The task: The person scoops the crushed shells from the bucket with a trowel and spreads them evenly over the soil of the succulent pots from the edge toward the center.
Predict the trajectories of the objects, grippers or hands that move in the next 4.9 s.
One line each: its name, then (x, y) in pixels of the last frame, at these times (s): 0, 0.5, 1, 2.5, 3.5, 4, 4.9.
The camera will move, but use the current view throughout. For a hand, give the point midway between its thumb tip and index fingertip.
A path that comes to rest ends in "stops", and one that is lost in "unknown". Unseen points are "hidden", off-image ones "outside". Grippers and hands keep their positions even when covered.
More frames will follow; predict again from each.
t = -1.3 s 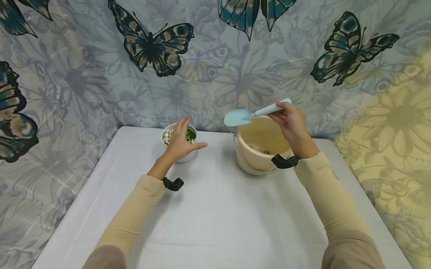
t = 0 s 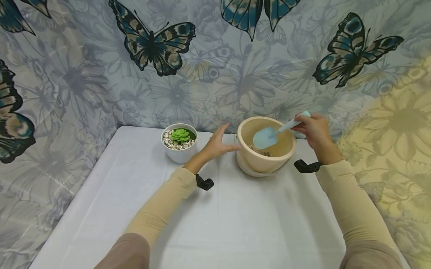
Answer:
light blue plastic trowel: (281, 130) (277, 136) (258, 137) (263, 138) (273, 133) (274, 133) (278, 131)
left hand: (240, 134) (249, 137) (252, 138) unknown
right hand: (302, 116) (286, 124) (267, 127) (277, 123) (298, 120) (301, 120) (306, 117)

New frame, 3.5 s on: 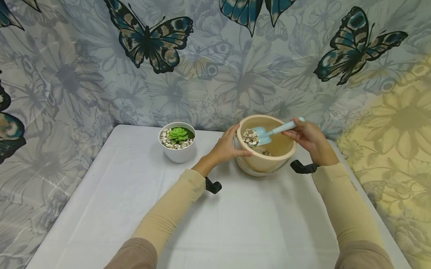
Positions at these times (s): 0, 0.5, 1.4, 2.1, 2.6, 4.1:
light blue plastic trowel: (273, 132) (274, 131) (278, 129) (280, 126) (277, 124) (245, 116)
right hand: (299, 118) (302, 118) (307, 116) (310, 113) (308, 110) (273, 102)

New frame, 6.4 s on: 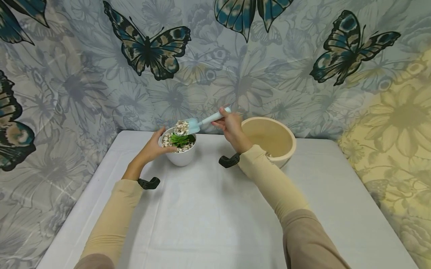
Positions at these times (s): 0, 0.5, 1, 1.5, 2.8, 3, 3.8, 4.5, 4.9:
light blue plastic trowel: (203, 123) (201, 124) (200, 125) (197, 127) (195, 128) (195, 127) (191, 129) stops
left hand: (175, 136) (175, 140) (174, 141) (174, 143) stops
right hand: (226, 108) (224, 110) (220, 112) (215, 111) (211, 112) (211, 112) (205, 115) stops

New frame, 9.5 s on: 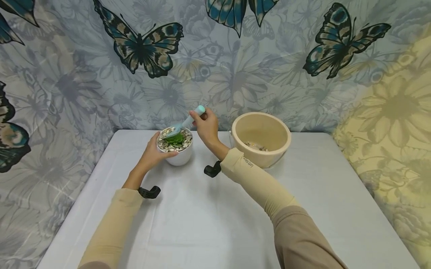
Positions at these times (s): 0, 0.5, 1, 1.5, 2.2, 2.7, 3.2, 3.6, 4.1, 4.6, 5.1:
light blue plastic trowel: (185, 124) (185, 125) (186, 122) (188, 121) (186, 121) (184, 118) (189, 118) (191, 118) (195, 118) (198, 116) (205, 112)
right hand: (198, 111) (198, 114) (199, 109) (200, 108) (197, 109) (193, 105) (199, 104) (203, 105) (207, 105) (211, 102) (222, 95)

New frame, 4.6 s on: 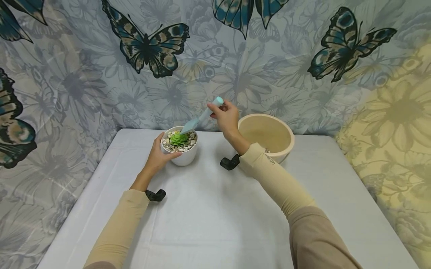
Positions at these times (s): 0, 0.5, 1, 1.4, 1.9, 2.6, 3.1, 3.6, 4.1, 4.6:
light blue plastic trowel: (202, 117) (210, 113) (223, 111) (235, 108) (253, 106) (271, 110) (270, 118) (264, 132) (262, 134) (261, 135)
right hand: (216, 103) (227, 97) (242, 94) (255, 90) (274, 87) (293, 91) (289, 101) (277, 116) (271, 122) (271, 124)

